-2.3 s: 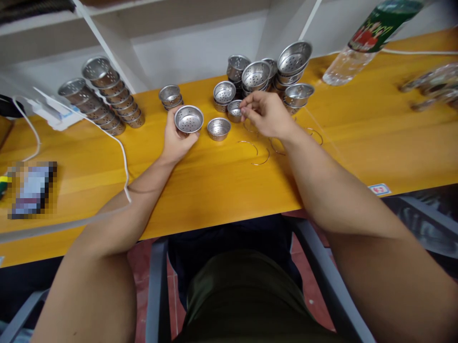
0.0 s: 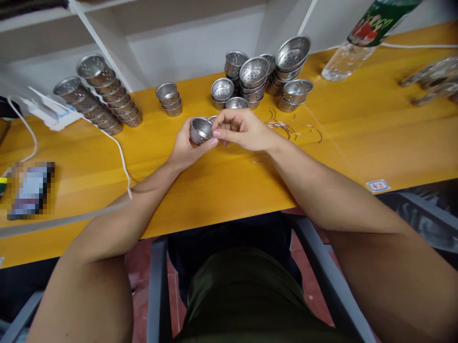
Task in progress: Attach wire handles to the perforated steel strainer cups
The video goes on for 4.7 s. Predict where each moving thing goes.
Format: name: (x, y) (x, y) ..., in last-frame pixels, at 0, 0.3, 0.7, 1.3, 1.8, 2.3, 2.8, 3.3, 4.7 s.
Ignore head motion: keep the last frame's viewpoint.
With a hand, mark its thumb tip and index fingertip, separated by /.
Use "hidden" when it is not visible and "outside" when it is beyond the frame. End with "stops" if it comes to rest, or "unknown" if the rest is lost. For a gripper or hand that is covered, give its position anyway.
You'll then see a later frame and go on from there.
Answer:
perforated steel strainer cup: (201, 131) (201, 131) (201, 130) (199, 127) (198, 126) (201, 123) (268, 49) (238, 101) (236, 100)
perforated steel strainer cup: (213, 119) (213, 119) (213, 119) (213, 119) (213, 119) (213, 119) (213, 119) (213, 119) (211, 133)
left hand: (214, 146)/(206, 124) (218, 147)/(207, 122) (218, 146)/(207, 121) (214, 142)/(201, 117) (213, 141)/(199, 115) (210, 140)/(201, 112) (206, 135)/(195, 112) (211, 137)/(203, 117) (214, 149)/(206, 120)
right hand: (209, 139)/(214, 133) (210, 134)/(215, 129) (205, 135)/(214, 131) (212, 122)/(208, 118) (206, 144)/(202, 134) (205, 140)/(210, 129) (241, 106)/(237, 97) (235, 109)/(243, 105) (244, 146)/(243, 138)

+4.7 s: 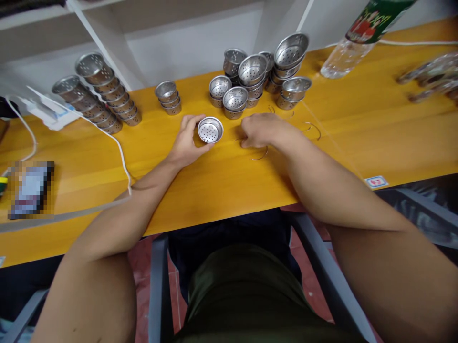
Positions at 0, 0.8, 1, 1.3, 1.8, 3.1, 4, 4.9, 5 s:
thin curved wire handle: hidden (219, 121) (217, 120) (218, 125) (218, 121) (211, 123) (208, 131) stops
left hand: (214, 147)/(205, 118) (214, 148)/(207, 121) (213, 148)/(205, 121) (216, 147)/(206, 123) (215, 148)/(207, 122) (220, 154)/(210, 124) (217, 148)/(209, 130) stops
right hand: (243, 144)/(242, 136) (210, 123)/(216, 124) (214, 124)/(212, 124) (219, 127)/(216, 130) (217, 122)/(214, 125) (208, 124)/(204, 122) (213, 140)/(216, 136) stops

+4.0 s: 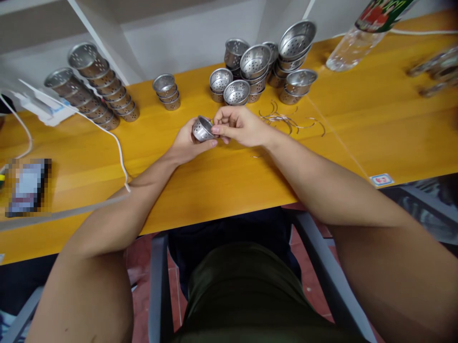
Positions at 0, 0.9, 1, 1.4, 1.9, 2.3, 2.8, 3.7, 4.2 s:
perforated steel strainer cup: (203, 130) (203, 129) (202, 128) (203, 129) (200, 124) (199, 123) (200, 121) (212, 112) (210, 103)
perforated steel strainer cup: (164, 84) (164, 84) (164, 84) (164, 84) (164, 84) (164, 84) (164, 84) (163, 86) (162, 104)
left hand: (217, 144)/(208, 126) (218, 142)/(209, 127) (218, 141)/(209, 127) (218, 143)/(210, 128) (214, 135)/(201, 118) (212, 135)/(201, 118) (209, 131)/(202, 116) (187, 116)/(170, 94) (181, 116)/(167, 114)
right hand: (213, 136)/(216, 132) (210, 137)/(215, 131) (211, 136)/(215, 131) (211, 134)/(214, 131) (211, 115)/(209, 112) (208, 136)/(206, 132) (207, 136)/(206, 131) (208, 136)/(205, 129) (208, 139)/(206, 133)

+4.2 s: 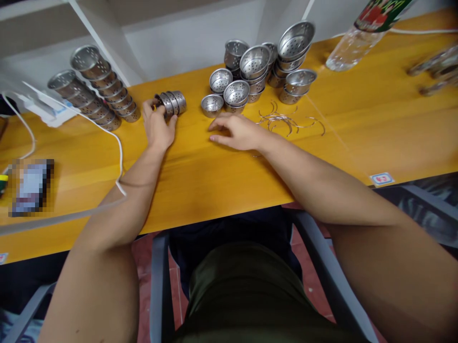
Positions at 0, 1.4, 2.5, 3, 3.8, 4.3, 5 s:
perforated steel strainer cup: (162, 105) (203, 134) hidden (168, 118) stops
perforated steel strainer cup: (170, 103) (211, 126) (219, 123) (211, 123) (207, 130) (197, 120) (194, 110)
perforated steel strainer cup: (180, 102) (220, 121) (229, 114) (218, 120) (217, 125) (229, 114) (229, 137)
left hand: (181, 117)/(167, 114) (221, 151)/(209, 127) unknown
right hand: (208, 139)/(206, 133) (200, 137)/(201, 112) (211, 117)/(211, 108) (197, 132)/(204, 110) (201, 145)/(198, 120) (215, 138)/(206, 104) (239, 118)/(253, 120)

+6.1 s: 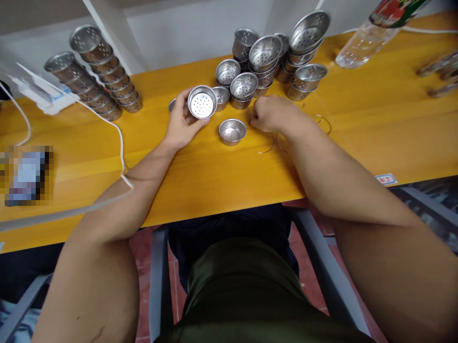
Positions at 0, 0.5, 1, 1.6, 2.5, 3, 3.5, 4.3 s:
perforated steel strainer cup: (202, 103) (201, 102) (199, 106) (202, 108) (202, 108) (201, 109) (208, 114) (211, 118)
thin curved wire handle: hidden hidden hidden hidden (248, 117) (235, 109) (221, 101) (218, 107)
left hand: (209, 124)/(197, 89) (210, 119)/(198, 91) (216, 123)/(200, 91) (209, 128)/(197, 99) (205, 130)/(198, 99) (211, 129)/(201, 100) (215, 133)/(208, 107) (218, 139)/(211, 108)
right hand: (250, 122)/(254, 119) (238, 127)/(252, 119) (242, 126)/(256, 121) (254, 130)/(258, 117) (251, 131)/(252, 126) (238, 121)/(241, 107) (213, 101)/(220, 105) (207, 108)/(215, 107)

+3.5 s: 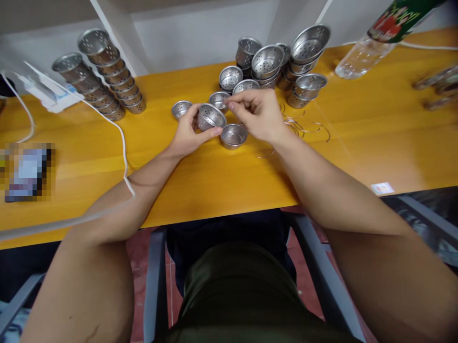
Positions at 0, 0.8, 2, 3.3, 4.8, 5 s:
thin curved wire handle: (224, 107) (221, 112) (215, 126) stops
right hand: (216, 107)/(223, 110) (210, 113)/(218, 112) (218, 134)/(222, 130) stops

